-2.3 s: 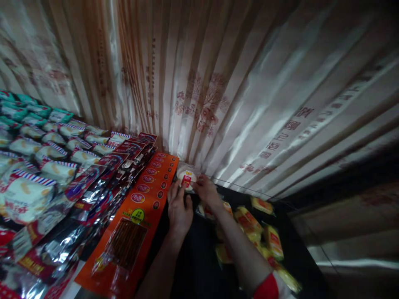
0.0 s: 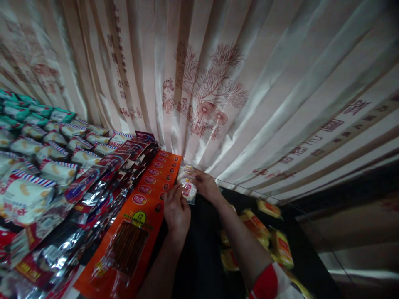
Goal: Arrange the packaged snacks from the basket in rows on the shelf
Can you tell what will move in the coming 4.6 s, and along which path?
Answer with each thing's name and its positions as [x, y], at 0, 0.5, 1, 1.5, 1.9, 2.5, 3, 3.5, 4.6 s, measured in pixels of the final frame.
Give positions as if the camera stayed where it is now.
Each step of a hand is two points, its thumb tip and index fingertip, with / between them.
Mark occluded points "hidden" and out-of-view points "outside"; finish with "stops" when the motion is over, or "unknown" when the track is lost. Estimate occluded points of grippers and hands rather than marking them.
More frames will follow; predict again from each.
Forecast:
round white cake packet with red label: hidden hidden [210, 192] [209, 192] [213, 202] [188, 193] [186, 190] [187, 187] [183, 191]
left hand: [180, 197]/[185, 187] [186, 202]/[189, 189] [187, 202]/[190, 189] [187, 201]/[189, 189] [186, 201]/[190, 190] [183, 199]/[190, 191] [185, 201]/[188, 189] [186, 201]/[191, 191] [211, 289]/[215, 276]

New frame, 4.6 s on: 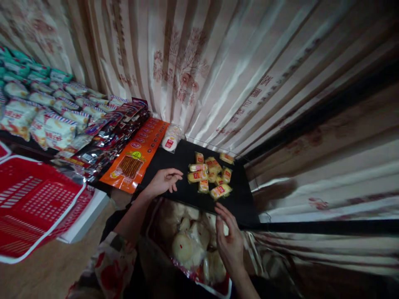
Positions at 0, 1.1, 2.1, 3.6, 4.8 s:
round white cake packet with red label: hidden hidden [184, 178] [175, 160] [170, 145]
left hand: [179, 177]/[183, 176] [173, 239]/[178, 232] [183, 180]/[178, 170] [159, 153]/[162, 153] [171, 153]/[174, 149]
right hand: [218, 219]/[214, 211] [187, 237]/[184, 236] [186, 184]/[185, 180] [179, 162]/[179, 162] [175, 152]/[177, 147]

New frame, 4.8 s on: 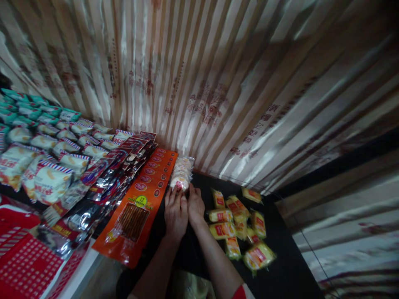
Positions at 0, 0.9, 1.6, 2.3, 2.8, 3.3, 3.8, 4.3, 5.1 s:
red basket of packaged snacks: [193, 287] [193, 287] [193, 287] [193, 287] [193, 287] [193, 287] outside outside outside
left hand: [182, 198]/[184, 190] [180, 201]/[181, 189] [180, 199]/[180, 189] [181, 202]/[184, 194] [185, 218]/[193, 211] outside outside outside outside
right hand: [186, 193]/[187, 185] [195, 176]/[193, 171] [190, 171]/[192, 170] [195, 179]/[196, 174] [201, 202]/[198, 192] outside outside outside outside

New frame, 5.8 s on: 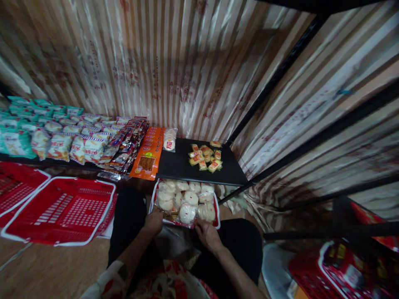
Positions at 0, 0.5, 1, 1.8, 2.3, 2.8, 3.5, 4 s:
round white cake packet with red label: hidden hidden hidden [203, 197] [190, 198] [184, 182] [173, 150] [171, 147]
left hand: [159, 218]/[163, 216] [160, 221]/[163, 219] [161, 223]/[164, 217] [181, 209]/[183, 207] [190, 199]/[188, 201] [180, 181]/[181, 183] [175, 162]/[173, 154] [172, 158]/[172, 151]
right hand: [198, 226]/[193, 227] [198, 205]/[195, 202] [204, 196]/[203, 195] [210, 200]/[209, 186] [198, 203]/[196, 197] [189, 182]/[187, 181] [177, 151]/[178, 151] [175, 149]/[175, 148]

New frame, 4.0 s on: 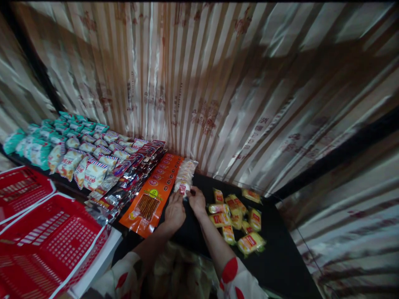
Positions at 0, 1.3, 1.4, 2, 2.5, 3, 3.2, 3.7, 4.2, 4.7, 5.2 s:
round white cake packet with red label: hidden hidden hidden outside outside outside outside [183, 263] [181, 206] [180, 193] [179, 194]
left hand: [180, 206]/[183, 194] outside/[193, 293] outside outside outside outside [182, 296]/[186, 293] [176, 251]/[177, 234] [180, 231]/[183, 213] [177, 215]/[181, 199] [177, 215]/[181, 199]
right hand: [188, 191]/[189, 189] [202, 281]/[194, 272] outside/[201, 293] outside outside outside outside [187, 271]/[185, 264] [186, 211]/[186, 208] [185, 197]/[186, 195] [185, 196]/[188, 195]

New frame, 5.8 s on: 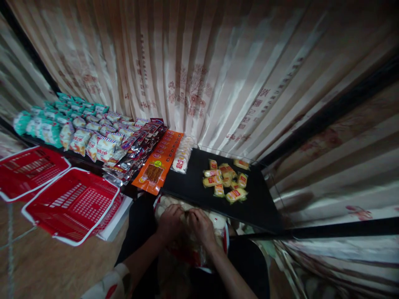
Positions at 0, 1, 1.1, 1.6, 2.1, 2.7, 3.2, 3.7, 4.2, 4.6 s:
round white cake packet with red label: hidden hidden hidden [190, 216] [195, 216] [184, 202] [181, 174] [180, 168] stops
right hand: [194, 215]/[187, 213] [188, 215]/[182, 203] [188, 217]/[182, 204] [195, 225]/[191, 212] [203, 218]/[199, 213] [188, 205]/[188, 199] [185, 176]/[185, 174] [185, 170]/[186, 167] [185, 170]/[189, 164] [186, 173]/[189, 168]

